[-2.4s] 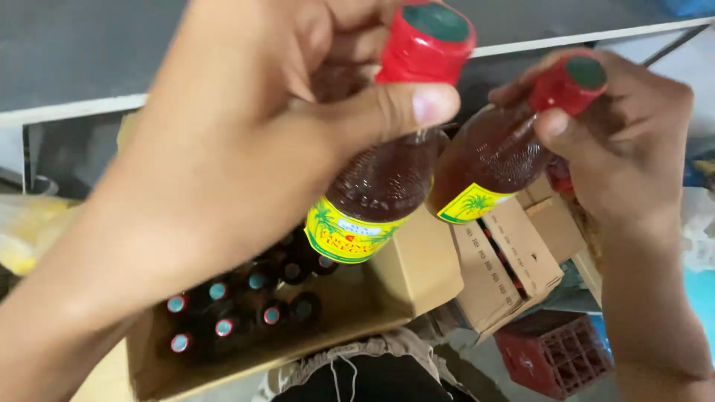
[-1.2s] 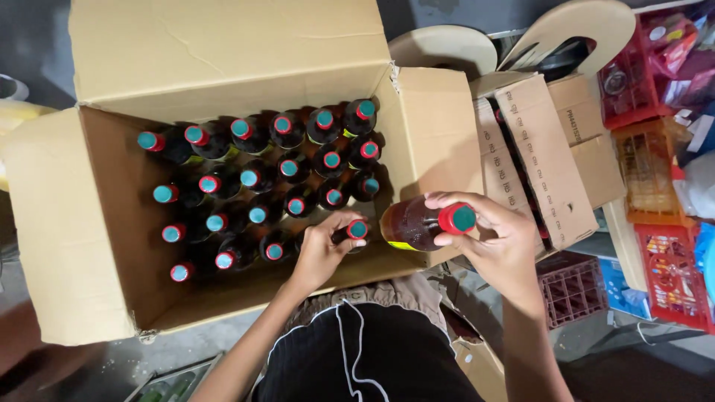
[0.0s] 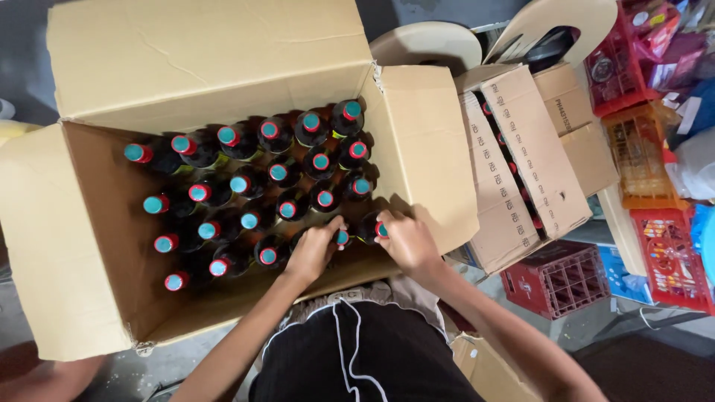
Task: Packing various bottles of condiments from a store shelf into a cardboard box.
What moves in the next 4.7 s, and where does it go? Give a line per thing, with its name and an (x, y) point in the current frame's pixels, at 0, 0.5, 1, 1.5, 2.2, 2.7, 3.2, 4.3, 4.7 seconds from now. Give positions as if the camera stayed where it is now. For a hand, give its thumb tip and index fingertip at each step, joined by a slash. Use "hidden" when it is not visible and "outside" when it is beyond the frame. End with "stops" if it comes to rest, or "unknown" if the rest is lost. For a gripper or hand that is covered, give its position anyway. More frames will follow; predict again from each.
left hand: (331, 246)/(341, 224) (325, 241)/(334, 217) (329, 238)/(340, 217) (332, 249)/(344, 225) (335, 248)/(343, 230) (336, 250)/(348, 235) (340, 236)/(339, 221) (329, 223)/(335, 197) (337, 219)/(335, 193)
right hand: (379, 239)/(385, 222) (378, 231)/(367, 209) (374, 237)/(360, 222) (374, 245)/(366, 229) (375, 244)/(374, 221) (379, 240)/(373, 219) (369, 221)/(374, 201) (369, 204)/(356, 197) (365, 204)/(354, 197)

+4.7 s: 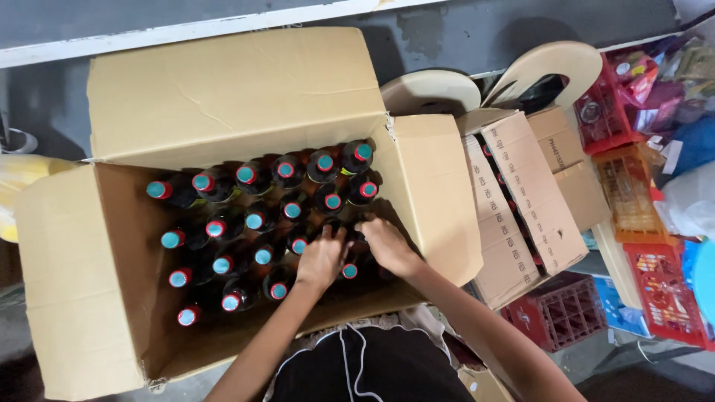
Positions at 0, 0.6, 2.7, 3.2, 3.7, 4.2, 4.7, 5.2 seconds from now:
left hand: (341, 250)/(339, 226) (339, 212)/(335, 190) unknown
right hand: (368, 235)/(357, 230) (365, 202)/(357, 183) unknown

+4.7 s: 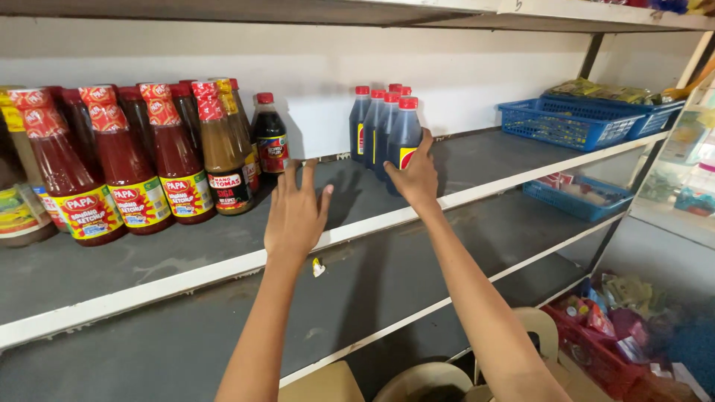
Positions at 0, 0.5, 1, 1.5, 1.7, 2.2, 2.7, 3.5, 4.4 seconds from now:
plastic soy sauce bottle with red cap: (404, 147) (321, 164) (303, 170) (299, 167) (306, 163) (330, 338) outside outside outside
plastic soy sauce bottle with red cap: (384, 136) (384, 136) (393, 138) (392, 137) (385, 131) (467, 267) outside outside outside
left hand: (327, 188)/(310, 159) (325, 178)/(296, 163) (326, 178)/(279, 156) (328, 185)/(285, 169) (330, 187)/(278, 156) (375, 361)/(302, 290) outside outside outside
right hand: (385, 166)/(426, 128) (330, 196)/(354, 143) (391, 147)/(416, 121) (376, 153)/(406, 128) (368, 147)/(405, 109) (434, 283)/(481, 222) outside/(440, 380) outside outside

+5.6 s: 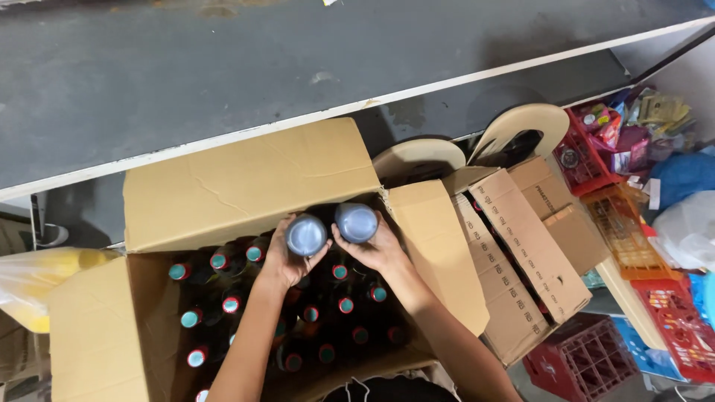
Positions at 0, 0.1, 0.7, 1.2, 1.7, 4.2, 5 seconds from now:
plastic soy sauce bottle with red cap: (306, 238) (307, 245) (312, 276) (314, 266) (320, 256) hidden hidden
plastic soy sauce bottle with red cap: (356, 224) (361, 231) (364, 253) (360, 248) (355, 244) hidden hidden
left hand: (292, 218)/(311, 223) (292, 220)/(310, 224) (297, 249)/(318, 256) (301, 246)/(320, 255) (299, 248)/(319, 253) (360, 211)/(349, 185) outside
right hand: (370, 211)/(349, 212) (372, 214)/(351, 217) (371, 237)/(356, 240) (376, 235)/(359, 239) (366, 243)/(356, 234) unknown

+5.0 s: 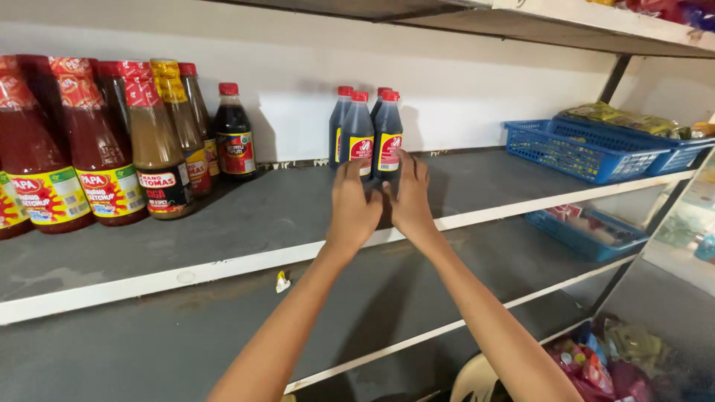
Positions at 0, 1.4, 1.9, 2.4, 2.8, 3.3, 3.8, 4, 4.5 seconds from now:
plastic soy sauce bottle with red cap: (356, 137) (362, 143) (378, 146) (348, 174) (253, 361) outside outside outside outside
plastic soy sauce bottle with red cap: (388, 136) (396, 144) (411, 153) (472, 164) (426, 317) outside outside outside outside
left hand: (374, 189)/(369, 160) (378, 177)/(339, 157) (390, 185)/(361, 146) (378, 230)/(335, 178) outside/(211, 347) outside outside outside outside
right hand: (386, 185)/(396, 150) (384, 171)/(389, 152) (396, 183)/(410, 155) (439, 204)/(464, 163) (411, 401)/(399, 323) outside outside outside outside

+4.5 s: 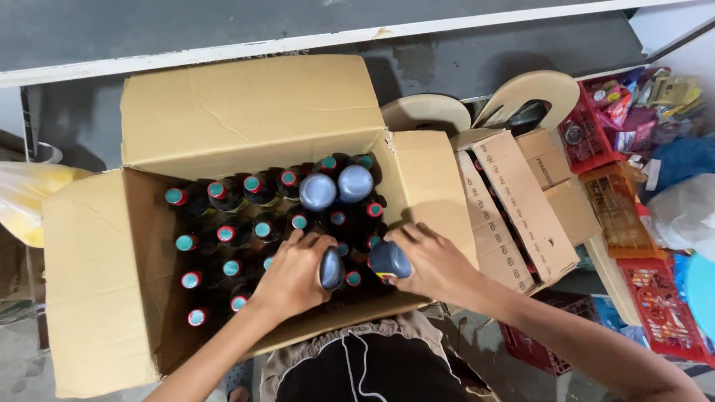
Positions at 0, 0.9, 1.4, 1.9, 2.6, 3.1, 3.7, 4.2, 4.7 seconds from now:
plastic soy sauce bottle with red cap: (328, 268) (339, 277) (333, 277) (327, 281) (320, 286) (316, 280) hidden hidden (324, 284)
plastic soy sauce bottle with red cap: (389, 260) (377, 270) (380, 269) (381, 271) (385, 273) (376, 280) (364, 273) (365, 274) (365, 279)
left hand: (322, 290)/(331, 246) (324, 297)/(342, 254) (324, 298)/(338, 256) (337, 304)/(348, 258) (359, 301)/(359, 297) (346, 288)/(348, 279) (344, 269)/(338, 254) (347, 259)/(342, 226) (337, 215)/(327, 181)
right hand: (394, 283)/(391, 238) (378, 292)/(369, 251) (386, 291)/(373, 252) (387, 293)/(375, 254) (389, 295)/(381, 259) (377, 300)/(365, 262) (361, 291)/(356, 254) (350, 270)/(351, 232) (344, 226)/(353, 193)

